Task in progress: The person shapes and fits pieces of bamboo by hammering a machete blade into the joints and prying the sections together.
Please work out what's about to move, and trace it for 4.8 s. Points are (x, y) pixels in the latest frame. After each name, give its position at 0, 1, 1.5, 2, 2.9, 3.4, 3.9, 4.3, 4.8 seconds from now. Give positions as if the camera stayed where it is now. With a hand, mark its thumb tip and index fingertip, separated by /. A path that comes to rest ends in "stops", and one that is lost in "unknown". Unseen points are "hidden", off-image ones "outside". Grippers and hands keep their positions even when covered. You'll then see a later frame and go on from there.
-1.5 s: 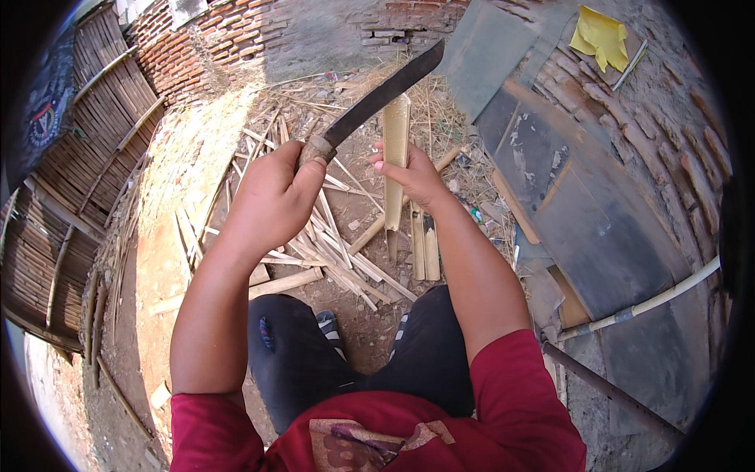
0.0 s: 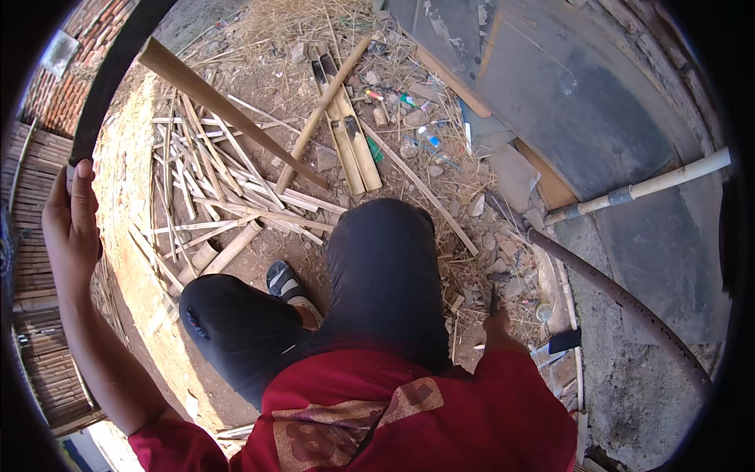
machete with wooden handle: (104, 83) (118, 70) (122, 70) (122, 78) (131, 95) (138, 98) (144, 101) (147, 101) (158, 102)
dark-handled hammer: (493, 300) outside hidden outside outside hidden outside outside outside
long half-round bamboo piece: (230, 114) (185, 128) (183, 129) (180, 130) (183, 137) (185, 131) (191, 134) (192, 129) (195, 124)
left hand: (85, 163)/(94, 181) (109, 145)/(88, 159) (102, 152)/(92, 159) (95, 170)/(93, 165) (107, 176)/(103, 174) (115, 180)/(110, 177) (117, 185)/(118, 178) (123, 179)/(118, 177) (126, 179)/(125, 172)
right hand: (488, 321)/(500, 313) outside outside outside outside outside (243, 4)/outside outside outside

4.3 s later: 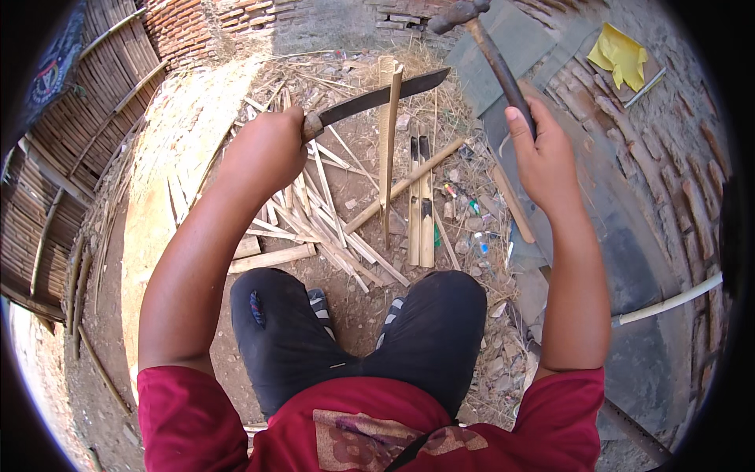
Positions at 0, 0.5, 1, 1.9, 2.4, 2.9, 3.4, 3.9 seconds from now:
machete with wooden handle: (363, 103) (368, 111) (358, 113) (366, 125) (373, 134) (367, 140) (371, 149) (370, 153)
dark-handled hammer: (498, 66) (490, 88) (507, 73) (462, 125) (499, 97) (499, 104) (458, 149) (469, 141)
left hand: (293, 141)/(286, 135) (296, 143)/(294, 136) (288, 149)/(284, 143) (300, 153)/(298, 146) (305, 161)/(301, 156) (304, 168)/(300, 163) (310, 172)/(306, 167) (316, 181)/(307, 175)
right hand: (510, 113)/(514, 113) (514, 125)/(520, 123) (514, 123)/(516, 121) (488, 149)/(495, 149) (506, 138)/(513, 134) (488, 157)/(494, 156) (478, 173)/(486, 173) (477, 176)/(485, 175)

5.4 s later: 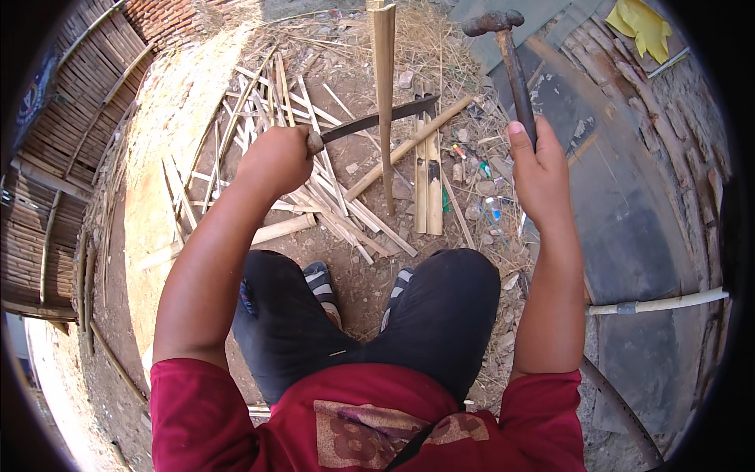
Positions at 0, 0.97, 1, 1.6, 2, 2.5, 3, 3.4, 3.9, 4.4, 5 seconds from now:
machete with wooden handle: (365, 123) (378, 140) (379, 139) (376, 136) (374, 134) (375, 141) (374, 145) (371, 149) (372, 151) stops
dark-handled hammer: (517, 78) (452, 140) (461, 132) (485, 124) (493, 108) (454, 142) (466, 131) (461, 129) (480, 108) (468, 118) (453, 139)
long half-round bamboo piece: (385, 104) (401, 106) (404, 105) (397, 105) (392, 104) (398, 100) (391, 104) (384, 105) (386, 107) (381, 104) (387, 105)
left hand: (303, 151)/(302, 148) (323, 161)/(317, 158) (325, 161)/(319, 158) (324, 163)/(322, 158) (322, 164)/(320, 159) (324, 163)/(320, 160) (322, 171)/(316, 169) (321, 173)/(317, 170) (321, 176)/(318, 173) (326, 176)/(320, 175) (324, 179)/(323, 176)
right hand: (501, 132)/(503, 140) (470, 159)/(477, 167) (473, 158)/(479, 165) (474, 168)/(480, 172) (481, 155)/(484, 161) (467, 163)/(475, 171) (469, 160)/(474, 166) (465, 158)/(472, 166) (471, 146)/(478, 155) (458, 158)/(465, 163) (454, 166)/(459, 173)

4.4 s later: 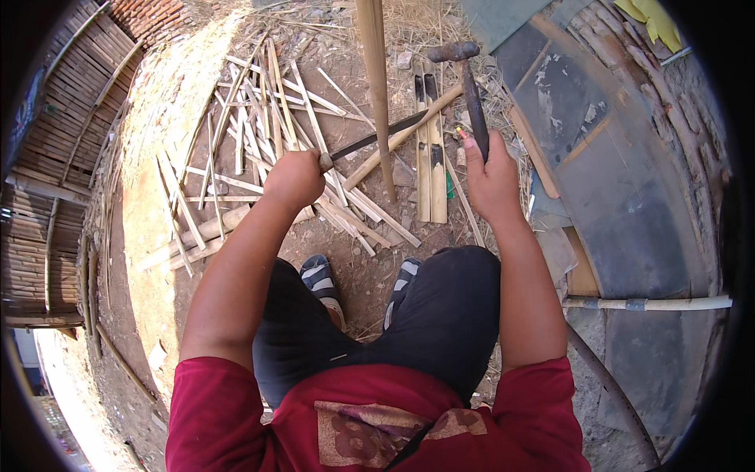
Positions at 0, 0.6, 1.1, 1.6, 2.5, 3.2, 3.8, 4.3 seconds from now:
machete with wooden handle: (367, 140) (371, 144) (368, 145) (373, 135) (382, 142) (386, 138) (385, 138) (379, 139)
dark-handled hammer: (474, 103) (458, 126) (471, 118) (463, 100) (470, 48) (456, 142) (475, 117) (457, 131)
long half-round bamboo piece: (377, 88) (384, 90) (382, 93) (386, 93) (407, 97) (408, 97) (405, 101) (392, 95)
left hand: (320, 169)/(315, 168) (319, 171)/(318, 168) (324, 168)/(316, 164) (339, 168)/(323, 161) (345, 174)/(333, 166) (343, 170)/(336, 164) (340, 169)/(334, 164) (335, 169)/(328, 163)
right hand: (464, 147)/(471, 152) (459, 155)/(465, 162) (458, 155)/(461, 161) (442, 137)/(457, 143) (442, 77)/(453, 92) (459, 162)/(470, 168) (463, 159)/(472, 166) (457, 158)/(465, 161)

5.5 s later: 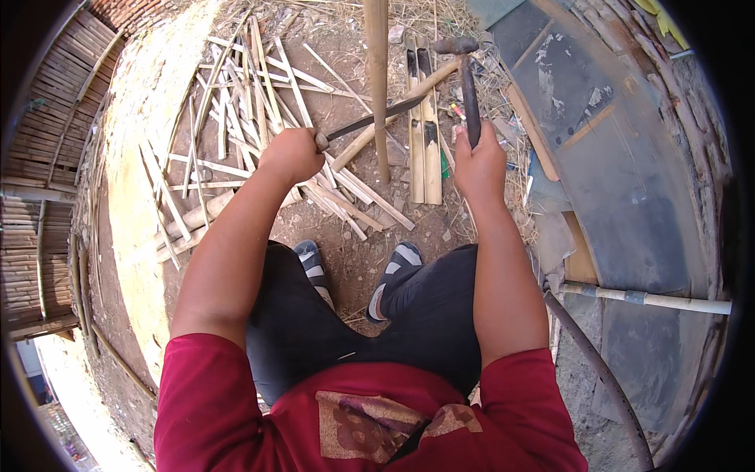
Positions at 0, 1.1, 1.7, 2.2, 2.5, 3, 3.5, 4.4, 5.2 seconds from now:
machete with wooden handle: (362, 123) (365, 125) (358, 127) (363, 128) (357, 130) (365, 133) (369, 139) (372, 136) (367, 142)
dark-handled hammer: (470, 93) (470, 98) (442, 120) (469, 100) (455, 106) (459, 111) (425, 143) (455, 106) (424, 137)
long half-round bamboo piece: (379, 76) (382, 77) (366, 73) (379, 82) (363, 77) (380, 84) (386, 87) (392, 85) (385, 76)
left hand: (315, 153)/(311, 145) (317, 156)/(312, 148) (312, 158)/(309, 151) (317, 159)/(316, 151) (312, 159)/(306, 153) (321, 161)/(315, 156) (325, 164)/(319, 158) (332, 167)/(327, 162) (331, 168)/(325, 164)
right hand: (457, 134)/(468, 132) (459, 141)/(468, 139) (451, 152)/(460, 150) (458, 142)/(463, 141) (451, 149)/(459, 145) (450, 153)/(459, 152) (440, 167)/(446, 164) (449, 156)/(455, 153) (438, 165)/(445, 161)

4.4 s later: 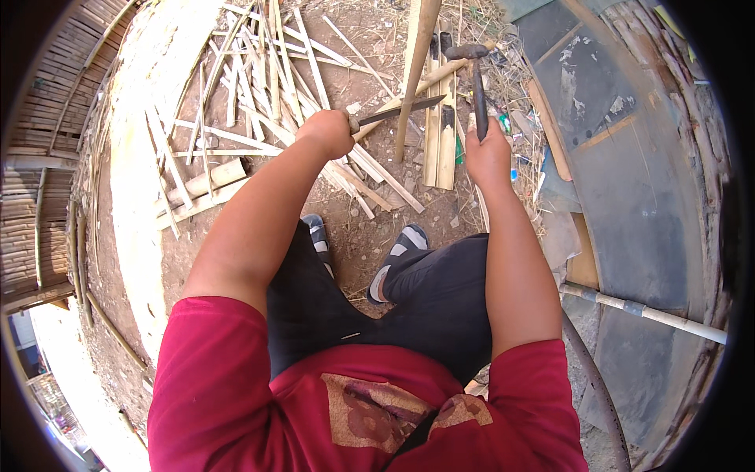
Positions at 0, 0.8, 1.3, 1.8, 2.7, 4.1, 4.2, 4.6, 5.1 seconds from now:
machete with wooden handle: (389, 113) (384, 119) (387, 121) (386, 124) (385, 125) (395, 132) (398, 132) (388, 133) (385, 136)
dark-handled hammer: (479, 92) (443, 119) (468, 93) (446, 126) (468, 92) (487, 122) (467, 139) (448, 155) (477, 117)
long half-round bamboo piece: (415, 64) (408, 54) (410, 61) (409, 61) (408, 71) (443, 86) (446, 87) (424, 80) (422, 81)
left hand: (345, 141)/(340, 135) (344, 142)/(338, 137) (340, 144)/(340, 140) (340, 140)/(339, 138) (339, 146)/(337, 144) (356, 150)/(350, 150) (357, 149)/(351, 150) (352, 150)/(345, 150) (345, 156)/(340, 156)
right hand: (468, 141)/(474, 139) (455, 149)/(462, 146) (462, 137)/(468, 133) (455, 148)/(460, 142) (457, 134)/(464, 132) (470, 150)/(477, 161) (464, 159)/(473, 167) (461, 170)/(469, 176) (465, 145)/(470, 150)

